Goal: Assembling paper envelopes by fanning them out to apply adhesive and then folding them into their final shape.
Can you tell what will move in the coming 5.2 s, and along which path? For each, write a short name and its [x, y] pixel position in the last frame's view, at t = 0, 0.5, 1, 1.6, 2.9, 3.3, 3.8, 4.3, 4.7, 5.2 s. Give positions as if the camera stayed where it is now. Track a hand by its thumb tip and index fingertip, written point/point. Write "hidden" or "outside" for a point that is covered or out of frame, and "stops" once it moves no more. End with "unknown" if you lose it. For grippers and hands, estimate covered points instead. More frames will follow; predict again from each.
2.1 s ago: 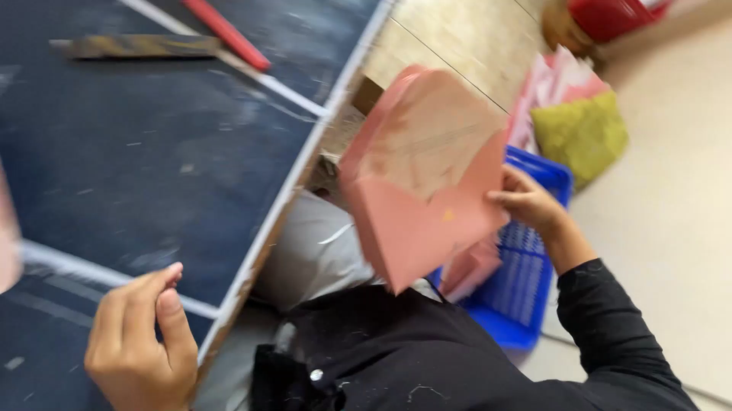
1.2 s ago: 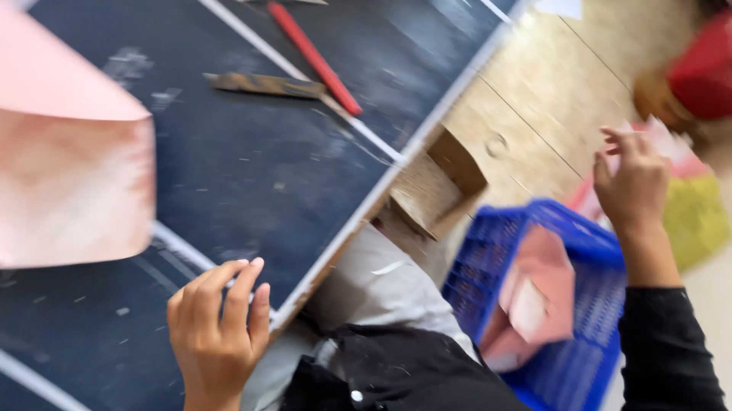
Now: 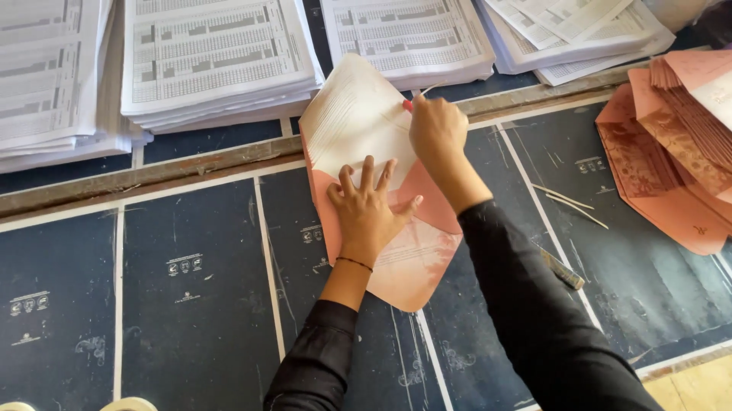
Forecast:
red pen: [426, 119] [415, 127] [386, 90] [383, 144] [366, 210] [434, 136] [418, 250] [437, 264] [432, 173] [425, 279]
stack of unfolded pink and cream envelopes: [377, 183] [377, 192] [382, 203] [386, 214] [404, 252] [405, 253] [399, 271] [394, 275] [402, 282] [399, 281]
left hand: [414, 203]/[392, 163] [414, 216]/[394, 177] [429, 232]/[399, 191] [421, 247]/[398, 206] [452, 310]/[428, 266] [454, 311]/[430, 261] [456, 339]/[420, 300] [458, 352]/[426, 301] [461, 356]/[426, 306] [459, 366]/[426, 315]
right hand: [420, 118]/[417, 112] [411, 128]/[405, 108] [391, 92]/[373, 60] [374, 145]/[371, 136] [371, 219]/[353, 203] [429, 133]/[428, 137] [430, 258]/[408, 224] [457, 286]/[430, 242] [443, 178]/[429, 147] [428, 299]/[414, 260]

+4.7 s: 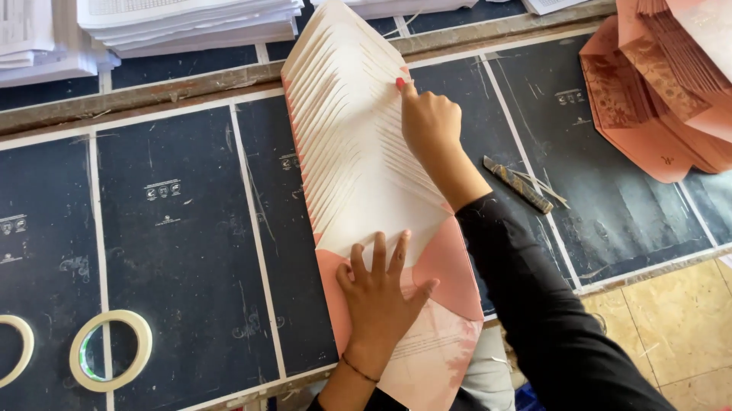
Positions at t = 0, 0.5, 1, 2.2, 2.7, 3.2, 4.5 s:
red pen: [413, 107] [401, 206] [348, 199] [521, 193] [535, 206] [550, 219] [550, 219]
thin roll of double-sided tape: [8, 351] [8, 351] [8, 351] [8, 351] [8, 351] [93, 302] outside
left hand: [436, 277]/[403, 232] [433, 285]/[404, 241] [437, 291]/[404, 254] [434, 304]/[401, 257] [63, 344]/[39, 337] [57, 333]/[76, 321] [427, 403]/[428, 390]
right hand: [424, 112]/[410, 81] [406, 227]/[392, 190] [384, 208]/[327, 179] [536, 208]/[538, 196] unknown

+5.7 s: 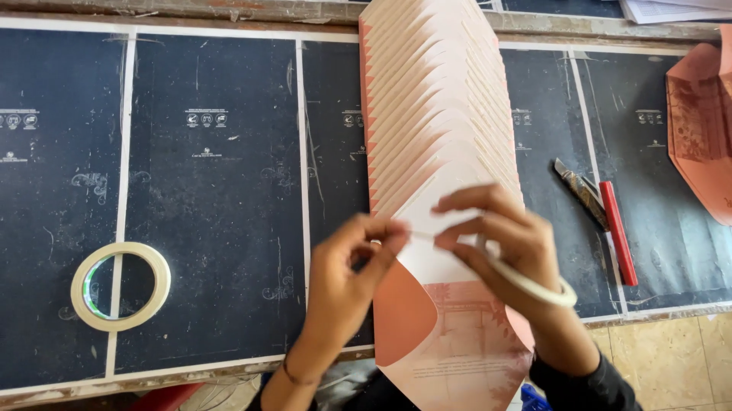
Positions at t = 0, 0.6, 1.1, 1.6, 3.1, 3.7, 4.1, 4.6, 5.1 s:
thin roll of double-sided tape: [528, 276] [465, 181] [451, 179] [450, 177] [464, 149] [470, 143] [484, 124] [483, 123] [482, 132]
left hand: [404, 238]/[397, 220] [366, 190]/[362, 186] [370, 194]/[365, 192] [373, 201]/[358, 190] [373, 199]/[350, 178] [410, 156]/[399, 131] [407, 155]/[393, 137] [412, 151]/[398, 139] [419, 148]/[400, 138]
right hand: [440, 235]/[444, 237] [395, 188]/[395, 186] [385, 191]/[388, 189] [390, 190]/[392, 189] [418, 149]/[420, 145] [420, 147]/[421, 143] [428, 136]/[427, 131] [425, 137]/[424, 133] [427, 143]/[428, 142]

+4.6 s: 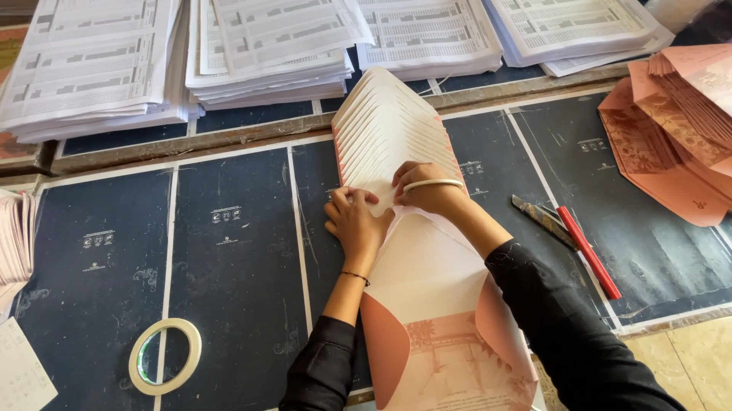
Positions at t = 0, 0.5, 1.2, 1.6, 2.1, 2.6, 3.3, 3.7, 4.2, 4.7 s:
thin roll of double-sided tape: [433, 184] [433, 191] [474, 186] [548, 290] [533, 355] [515, 333] [464, 409] [198, 373] stops
left hand: [387, 215]/[373, 208] [392, 212]/[375, 207] [383, 214]/[379, 212] [421, 253]/[422, 229] [463, 331]/[447, 319] [459, 348]/[458, 366] [406, 377]/[418, 382] [184, 344]/[164, 345] [485, 385]/[453, 312] [498, 359]/[474, 301]
right hand: [395, 203]/[394, 199] [397, 207]/[398, 205] [405, 186]/[406, 176] [474, 263]/[467, 251] [462, 328]/[451, 323] [595, 290]/[489, 231] outside [497, 306]/[492, 285] [497, 282]/[487, 261] [502, 279]/[487, 261]

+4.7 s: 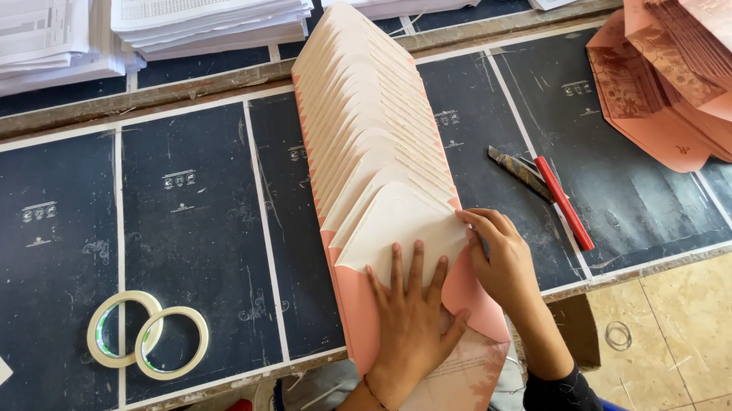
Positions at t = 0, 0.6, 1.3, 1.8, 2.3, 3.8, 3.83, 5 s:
red pen: [565, 203] [565, 203] [565, 203] [565, 203] [565, 203] [407, 113] [404, 121] [416, 82]
stack of unfolded pink and cream envelopes: [395, 210] [395, 215] [386, 211] [388, 207] [388, 206] [375, 187] [375, 185] [379, 193]
left hand: [468, 311]/[446, 256] [465, 309]/[443, 251] [462, 306]/[440, 249] [455, 297]/[431, 242] [452, 297]/[429, 239] [404, 266]/[397, 178] [406, 267]/[399, 177] [402, 273]/[399, 173]
right hand: [475, 232]/[461, 215] [392, 174]/[385, 172] [386, 176]/[387, 174] [397, 167]/[389, 173] [386, 167]/[380, 161] [407, 123]/[389, 93] [411, 133]/[390, 99] [410, 75]/[415, 83]

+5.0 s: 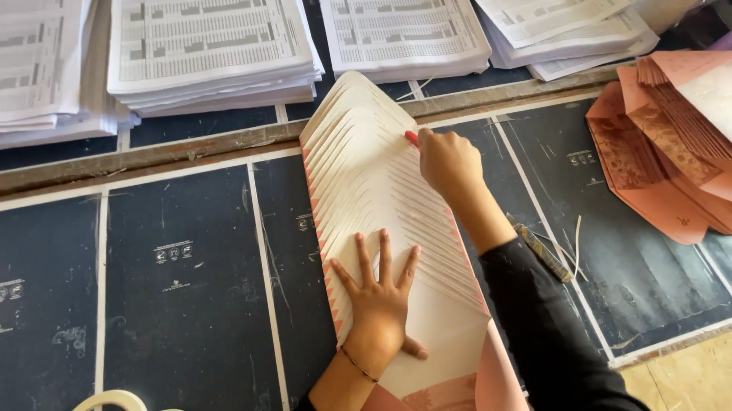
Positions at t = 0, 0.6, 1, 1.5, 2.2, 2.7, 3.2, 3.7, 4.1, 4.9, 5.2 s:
red pen: [431, 153] [474, 161] hidden hidden hidden hidden hidden [451, 161] stops
stack of unfolded pink and cream envelopes: [396, 268] [400, 279] [401, 279] [401, 280] [401, 281] [400, 278] [401, 280] [401, 282] [402, 282] [408, 279] [404, 292]
left hand: [426, 362]/[417, 248] [431, 373]/[418, 256] [431, 370]/[418, 255] [430, 370]/[419, 255] [431, 374]/[419, 257] [430, 375]/[421, 259] [431, 377]/[422, 259] [429, 382]/[423, 265] [431, 383]/[424, 264] [432, 376]/[426, 267] [422, 345]/[421, 326]
right hand: [425, 145]/[429, 153] [465, 162]/[473, 157] [419, 153]/[421, 150] [406, 147]/[418, 139] [402, 125]/[407, 121] [403, 128]/[400, 118] [398, 117]/[408, 117] [395, 121]/[396, 114] [394, 112]/[402, 112] [407, 126]/[411, 94] [508, 233]/[526, 201]

